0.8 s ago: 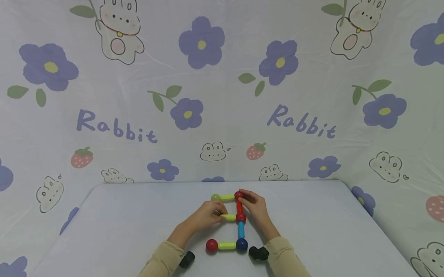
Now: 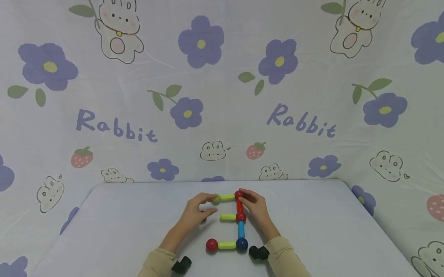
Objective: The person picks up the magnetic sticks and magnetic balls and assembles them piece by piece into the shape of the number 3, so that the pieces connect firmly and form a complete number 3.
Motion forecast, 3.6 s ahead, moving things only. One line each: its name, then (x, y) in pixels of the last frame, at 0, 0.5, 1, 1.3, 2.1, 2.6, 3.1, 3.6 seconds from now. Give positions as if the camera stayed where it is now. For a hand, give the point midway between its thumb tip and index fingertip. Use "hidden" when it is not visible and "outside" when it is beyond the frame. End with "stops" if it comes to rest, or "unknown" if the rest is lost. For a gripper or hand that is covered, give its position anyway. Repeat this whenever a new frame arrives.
dark blue magnetic ball: hidden (201, 216) (202, 216) (202, 216) (208, 214) (213, 215) stops
left hand: (221, 197) (215, 200) (214, 206) (213, 208) (218, 207) (222, 208) stops

